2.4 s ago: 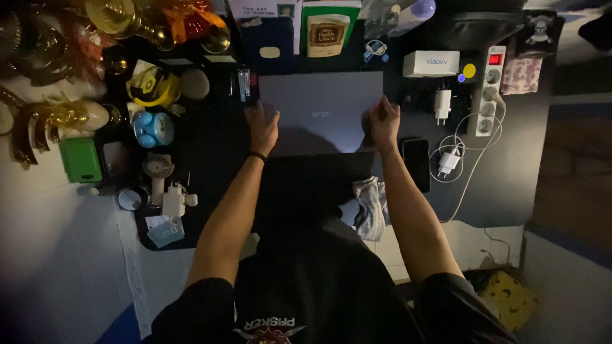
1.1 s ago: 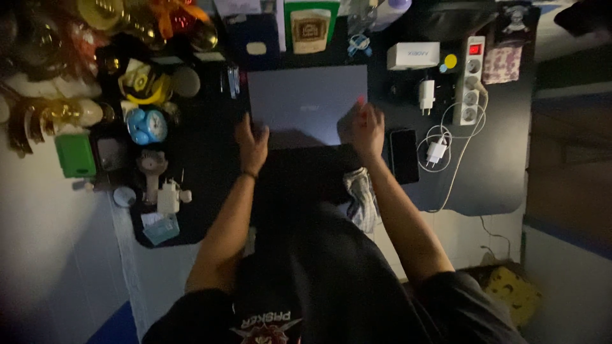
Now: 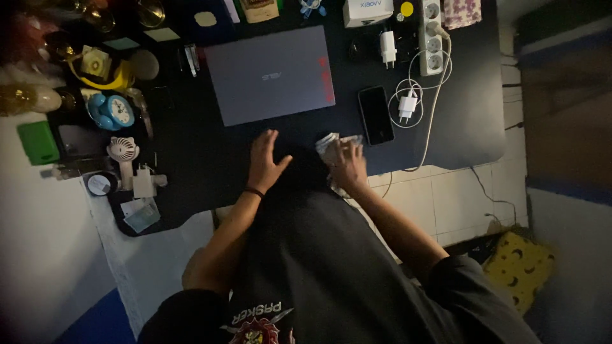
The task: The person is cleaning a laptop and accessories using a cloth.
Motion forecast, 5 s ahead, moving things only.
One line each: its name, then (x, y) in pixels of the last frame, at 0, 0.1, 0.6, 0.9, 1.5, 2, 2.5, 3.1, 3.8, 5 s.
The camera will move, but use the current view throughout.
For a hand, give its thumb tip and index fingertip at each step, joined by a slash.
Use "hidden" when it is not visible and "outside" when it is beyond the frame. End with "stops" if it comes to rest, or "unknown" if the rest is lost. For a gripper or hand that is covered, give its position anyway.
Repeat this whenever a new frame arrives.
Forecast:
checkered cleaning cloth: (337, 153) (325, 152) (292, 156) (274, 160) (240, 161) (210, 124) (236, 179) (232, 183) (223, 173) (225, 176)
large white charger with short cable: (143, 184) (143, 184) (143, 184) (143, 184) (143, 184) (164, 191) (159, 186) stops
small white cap-like piece: (161, 180) (161, 180) (161, 180) (161, 180) (161, 180) (161, 180) (161, 180) hidden hidden (169, 145)
left hand: (289, 155)/(273, 130) (302, 168)/(295, 138) (280, 168)/(277, 152) (257, 170)/(259, 158) (235, 179)/(229, 165) (174, 191)/(166, 184) (182, 191)/(176, 184) (184, 184)/(181, 179) (171, 162)/(167, 154) (165, 157)/(160, 151)
right hand: (330, 169)/(335, 137) (326, 169)/(321, 148) (293, 163)/(292, 145) (285, 176)/(280, 154) (231, 182)/(226, 157) (216, 133)/(211, 113) (237, 189)/(222, 181) (236, 204)/(223, 192) (225, 193)/(207, 180) (230, 196)/(218, 187)

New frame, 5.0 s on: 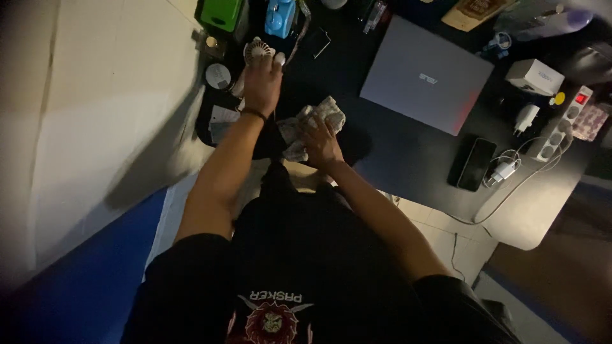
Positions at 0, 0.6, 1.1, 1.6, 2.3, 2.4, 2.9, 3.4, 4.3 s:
checkered cleaning cloth: (313, 125) (318, 125) (335, 117) (334, 115) (334, 115) (343, 117) (340, 120) stops
large white charger with short cable: (258, 95) (258, 95) (266, 96) (264, 98) (267, 80) (279, 80) (351, 100) (435, 146) (502, 132)
left hand: (277, 71)/(277, 61) (277, 116)/(275, 108) (269, 111)/(256, 92) (265, 111)/(258, 93) (264, 92)/(263, 79) (272, 91)/(276, 80) (336, 111)/(354, 99) (427, 156)/(434, 136) (514, 133)/(511, 121)
right hand: (306, 148)/(301, 132) (311, 143)/(302, 128) (325, 129)/(323, 108) (328, 129)/(321, 116) (317, 123)/(319, 107) (315, 125)/(316, 126) (347, 139)/(349, 131) (430, 162)/(426, 151) (511, 207)/(505, 206)

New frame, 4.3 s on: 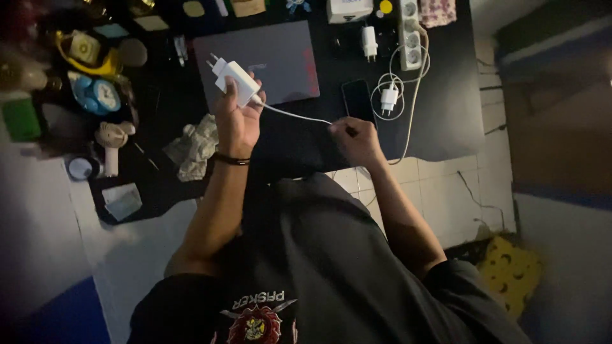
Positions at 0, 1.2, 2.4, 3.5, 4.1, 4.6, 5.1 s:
checkered cleaning cloth: (194, 147) (194, 147) (202, 85) (225, 78) (239, 77) (251, 79) (223, 50)
large white charger with short cable: (238, 83) (117, 163) (214, 118) (226, 114) (234, 103) (201, 91) (222, 94)
left hand: (225, 81)/(237, 70) (107, 162)/(124, 150) (220, 126)/(213, 112) (222, 122)/(217, 107) (212, 99)/(220, 97) (165, 86)/(207, 82) (206, 95)/(223, 87)
right hand: (334, 128)/(334, 130) (191, 125)/(184, 116) (214, 93)/(224, 72) (230, 96)/(226, 100) (244, 94)/(229, 98) (274, 86)/(250, 80) (236, 69)/(227, 77)

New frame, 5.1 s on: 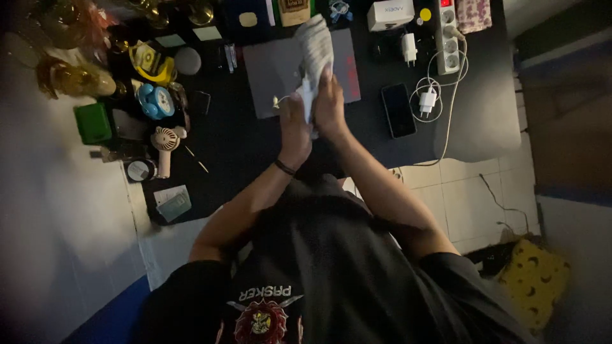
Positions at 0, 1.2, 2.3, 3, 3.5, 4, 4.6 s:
checkered cleaning cloth: (315, 57) (316, 61) (319, 74) (329, 86) (343, 85) (348, 97) (345, 107)
large white charger with short cable: (304, 98) hidden (302, 100) (297, 94) (322, 108) (329, 118) (323, 122)
left hand: (295, 99)/(306, 92) (298, 86)/(313, 84) (281, 93)/(304, 92) (285, 90)/(305, 98) (305, 107)/(312, 103) (321, 106)/(322, 119) (315, 102)/(323, 120)
right hand: (327, 74)/(310, 83) (321, 83)/(319, 72) (325, 84)/(321, 89) (339, 88)/(326, 86) (346, 92)/(333, 87) (354, 99)/(341, 101) (345, 107)/(336, 104)

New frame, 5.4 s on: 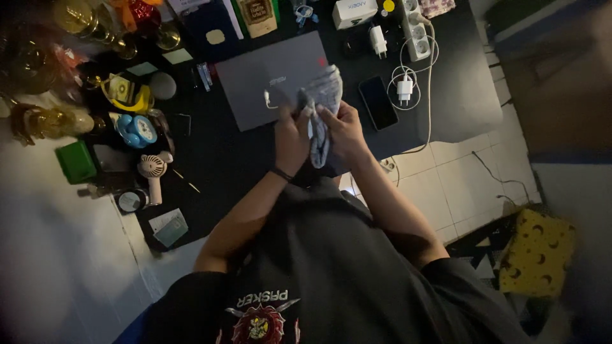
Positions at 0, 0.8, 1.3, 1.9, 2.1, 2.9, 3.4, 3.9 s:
checkered cleaning cloth: (323, 105) (323, 104) (306, 109) (311, 103) (290, 103) (260, 103) (269, 102) (277, 102)
large white charger with short cable: (310, 124) (306, 116) (290, 118) (291, 115) hidden hidden hidden (256, 91)
left hand: (310, 110)/(300, 109) (311, 112)/(300, 112) (277, 102)/(283, 108) (299, 124)/(299, 109) (274, 104)/(290, 106) (257, 104)/(268, 92) (262, 100)/(269, 91) (258, 94)/(268, 83)
right hand: (324, 104)/(319, 104) (319, 103)/(314, 104) (305, 108)/(303, 111) (304, 106)/(307, 109) (289, 111)/(290, 111) (270, 110)/(270, 89) (277, 114)/(281, 85) (289, 111)/(293, 94)

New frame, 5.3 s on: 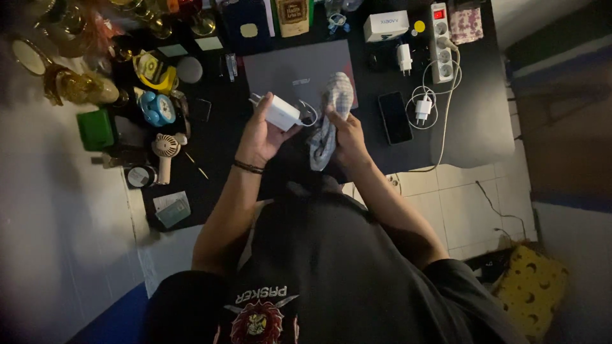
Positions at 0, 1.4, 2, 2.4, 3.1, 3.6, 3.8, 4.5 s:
checkered cleaning cloth: (331, 117) (319, 120) (331, 107) (330, 117) (330, 122) (327, 95) (327, 95) (320, 105)
large white charger with short cable: (279, 113) (290, 118) (306, 117) (307, 109) (305, 114) (306, 107) (311, 110) (303, 122)
left hand: (268, 99)/(276, 98) (300, 113)/(287, 103) (305, 126)/(298, 105) (308, 122)/(313, 120) (298, 116)/(299, 109) (310, 118)/(306, 105) (316, 123)/(312, 104) (306, 112)/(305, 111)
right hand: (330, 111)/(323, 111) (320, 112)/(309, 115) (325, 118)/(324, 109) (328, 121)/(321, 115) (322, 123)/(322, 117) (323, 113)/(315, 112) (337, 92)/(322, 97) (312, 121)/(313, 103)

